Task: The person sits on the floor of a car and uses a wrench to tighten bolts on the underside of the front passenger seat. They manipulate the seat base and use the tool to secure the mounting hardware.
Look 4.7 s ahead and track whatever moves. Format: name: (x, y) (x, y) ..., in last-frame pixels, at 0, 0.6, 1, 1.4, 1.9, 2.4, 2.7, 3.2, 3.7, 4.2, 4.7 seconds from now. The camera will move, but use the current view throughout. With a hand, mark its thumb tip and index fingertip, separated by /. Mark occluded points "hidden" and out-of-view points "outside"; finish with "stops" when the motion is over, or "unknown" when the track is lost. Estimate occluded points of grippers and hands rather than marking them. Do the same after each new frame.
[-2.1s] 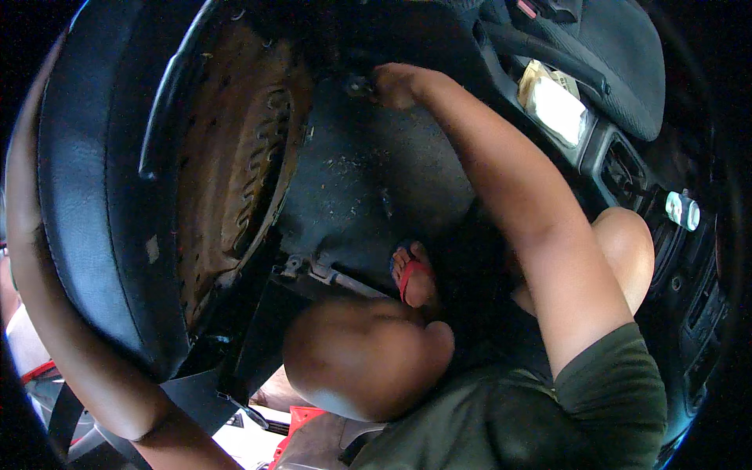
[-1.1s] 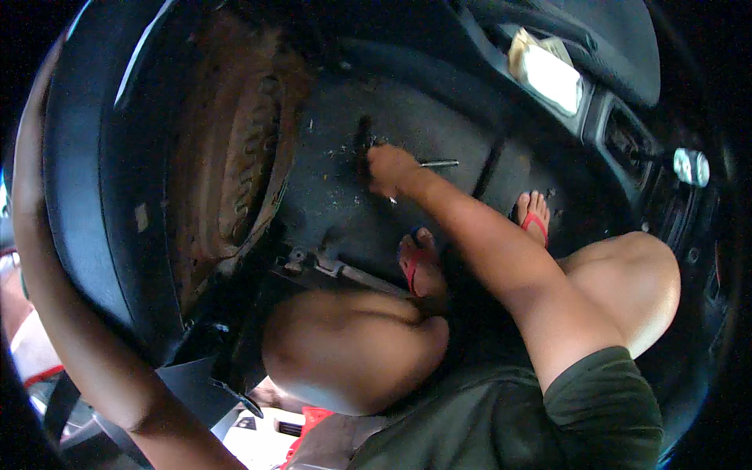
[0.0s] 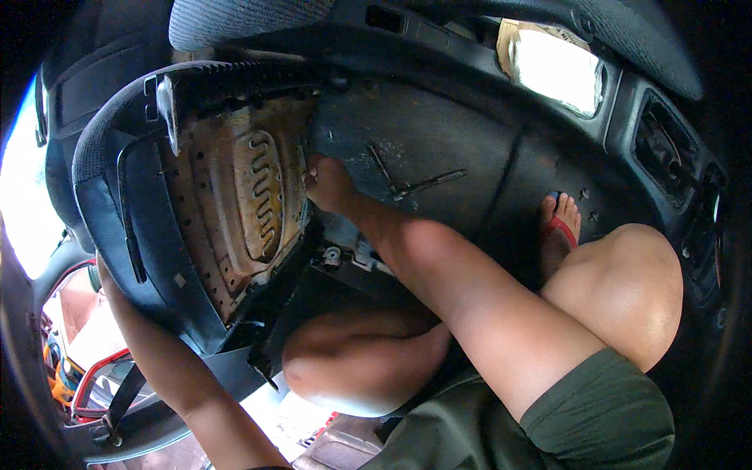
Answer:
black and grey car seat: (188, 206) (186, 207) (186, 207) (195, 209) (196, 247) (181, 258) (180, 261) (174, 257) (177, 256) (182, 252) (182, 251)
metal ratchet wrench: (430, 183) (430, 183) (434, 180) (429, 191) (368, 147) (370, 73) (361, 82) (396, 102) (404, 91) (374, 72) (375, 76)
left hand: (72, 203)/(75, 188) (73, 209)/(76, 194) (74, 204)/(78, 189) (83, 207)/(86, 191) (101, 223)/(99, 198) (120, 246)/(110, 211) (121, 250)/(112, 215) (118, 249)/(110, 214) (119, 247)/(113, 213) (120, 243)/(115, 211) (116, 239)/(114, 208)
right hand: (304, 178)/(310, 171) (309, 152)/(307, 144) (396, 191)/(398, 175) (411, 201)/(405, 180) (365, 144)/(374, 116) (356, 78)/(358, 55) (357, 87)/(356, 61) (368, 85)/(367, 66) (364, 81)/(375, 62) (367, 84)/(383, 59) (370, 85)/(382, 63)

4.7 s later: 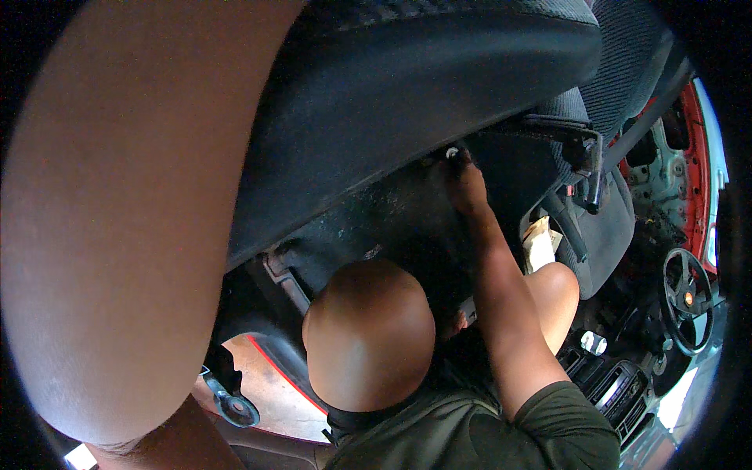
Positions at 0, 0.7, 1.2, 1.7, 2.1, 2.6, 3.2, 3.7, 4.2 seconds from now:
black and grey car seat: (376, 112) (358, 111) (368, 110) (355, 110) (366, 102) (362, 113) (370, 119) (374, 116) (399, 99)
metal ratchet wrench: (457, 164) (409, 175) (456, 183) (438, 187) (438, 188) (457, 161) hidden hidden (440, 183)
left hand: (518, 30)/outside (514, 31)/outside (516, 23)/outside (519, 22)/outside (515, 13)/outside (510, 8)/outside (513, 3)/outside outside outside
right hand: (444, 162)/(456, 157) (432, 133)/(432, 135) (427, 166)/(430, 160) (428, 148)/(432, 142) (427, 152)/(429, 156) (438, 147)/(447, 147) (431, 159)/(436, 148) (432, 158)/(435, 149) (426, 149)/(424, 146)

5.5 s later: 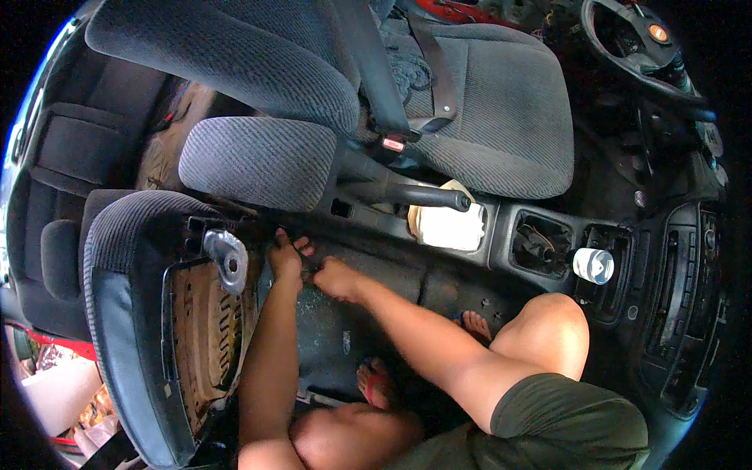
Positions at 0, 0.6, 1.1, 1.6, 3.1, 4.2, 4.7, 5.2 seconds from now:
metal ratchet wrench: (305, 261) (304, 266) (288, 281) (309, 251) (306, 262) (306, 275) (291, 291) (303, 279)
left hand: (278, 227)/(296, 238) (280, 228)/(292, 250) (290, 230)/(292, 252) (279, 221)/(296, 237) (277, 232)/(293, 246) (285, 237)/(297, 251) (287, 249)/(288, 259) (301, 245)/(303, 250)
right hand: (306, 279)/(312, 275) (299, 286)/(309, 278) (274, 299)/(283, 301) (310, 267)/(312, 256) (312, 281)/(329, 275) (307, 292)/(325, 303) (291, 311)/(299, 309) (293, 291)/(299, 285)

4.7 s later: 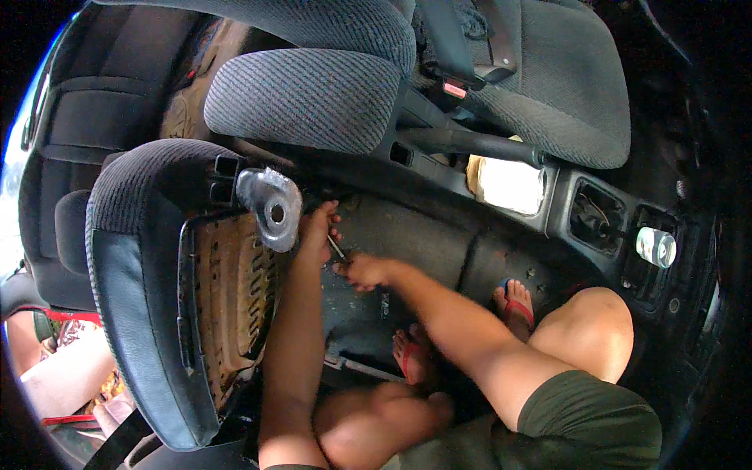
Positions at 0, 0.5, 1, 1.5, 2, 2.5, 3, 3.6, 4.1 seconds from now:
metal ratchet wrench: (335, 246) (350, 233) (362, 203) (327, 242) (345, 228) (357, 229) (318, 245) (372, 219) (339, 239)
left hand: (334, 199)/(334, 210) (350, 195)/(352, 200) (345, 177)/(348, 189) (341, 209)/(335, 214) (343, 192)/(343, 200) (342, 186)/(344, 197) (339, 197)/(333, 206) (344, 179)/(353, 200) (354, 182)/(345, 203)
right hand: (334, 267)/(341, 266) (339, 246)/(345, 239) (368, 217)/(376, 216) (317, 258)/(324, 261) (351, 253)/(361, 254) (368, 256)/(372, 254) (304, 281)/(304, 265) (388, 242)/(390, 230) (325, 253)/(331, 229)

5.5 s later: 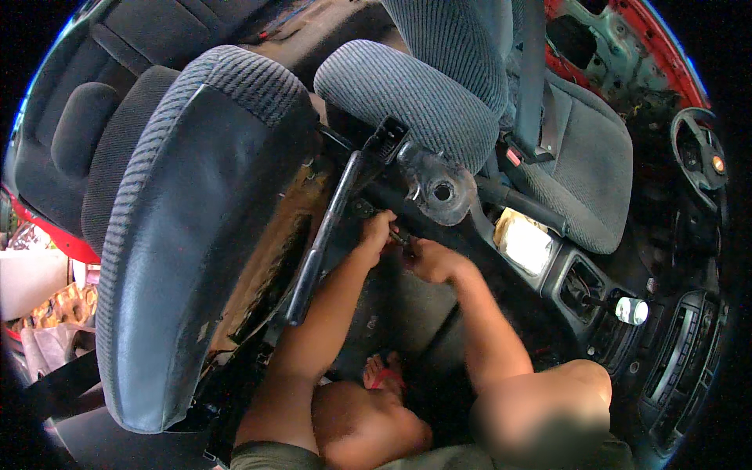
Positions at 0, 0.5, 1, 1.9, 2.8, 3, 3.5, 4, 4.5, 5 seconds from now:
metal ratchet wrench: (398, 236) (340, 258) (403, 229) (408, 219) (395, 240) (394, 234) (327, 255) (389, 236) (346, 253) (395, 248)
left hand: (393, 209)/(398, 222) (362, 230)/(364, 237) (388, 204)/(398, 221) (394, 204)/(387, 210) (380, 212)/(375, 215) (381, 205)/(380, 209) (357, 221)/(353, 225) (376, 207)/(372, 217) (365, 219)/(363, 224) (388, 212)/(380, 233)
right hand: (407, 255)/(410, 250) (327, 268)/(321, 271) (412, 245)/(416, 242) (419, 244)/(420, 234) (400, 252)/(399, 253) (406, 254)/(414, 249) (312, 278)/(318, 269) (394, 254)/(403, 249) (333, 278)/(342, 264) (404, 271)/(398, 259)

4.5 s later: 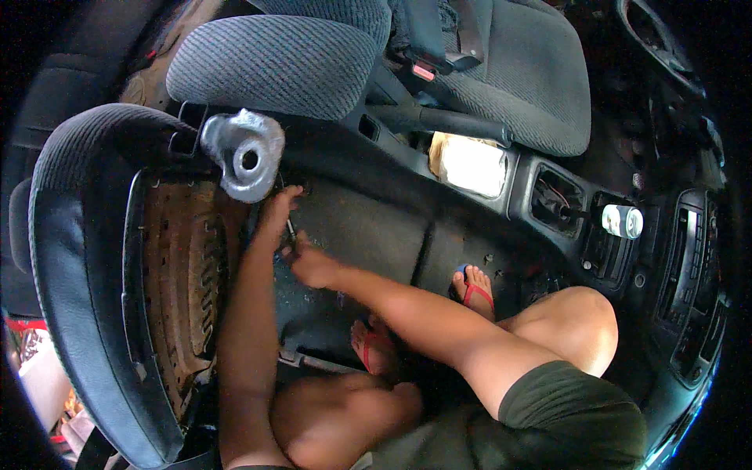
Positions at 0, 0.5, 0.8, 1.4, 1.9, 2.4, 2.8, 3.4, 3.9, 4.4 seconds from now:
metal ratchet wrench: (290, 229) (336, 208) (282, 241) (339, 214) (286, 221) (274, 222) (315, 219) (288, 225) (333, 177) (301, 226)
left hand: (298, 189)/(301, 193) (314, 175)/(319, 197) (293, 200)/(284, 212) (294, 173)/(309, 183) (290, 181)/(287, 197) (293, 180)/(287, 196) (295, 174)/(308, 184) (297, 183)/(285, 197) (309, 163)/(309, 180) (302, 171)/(276, 179)
right hand: (282, 260)/(292, 241) (350, 230)/(342, 219) (280, 262)/(279, 238) (357, 227)/(362, 216) (416, 235)/(421, 232) (411, 237)/(419, 240) (400, 226)/(407, 229) (270, 255)/(273, 250) (355, 191)/(368, 191) (292, 246)/(300, 239)

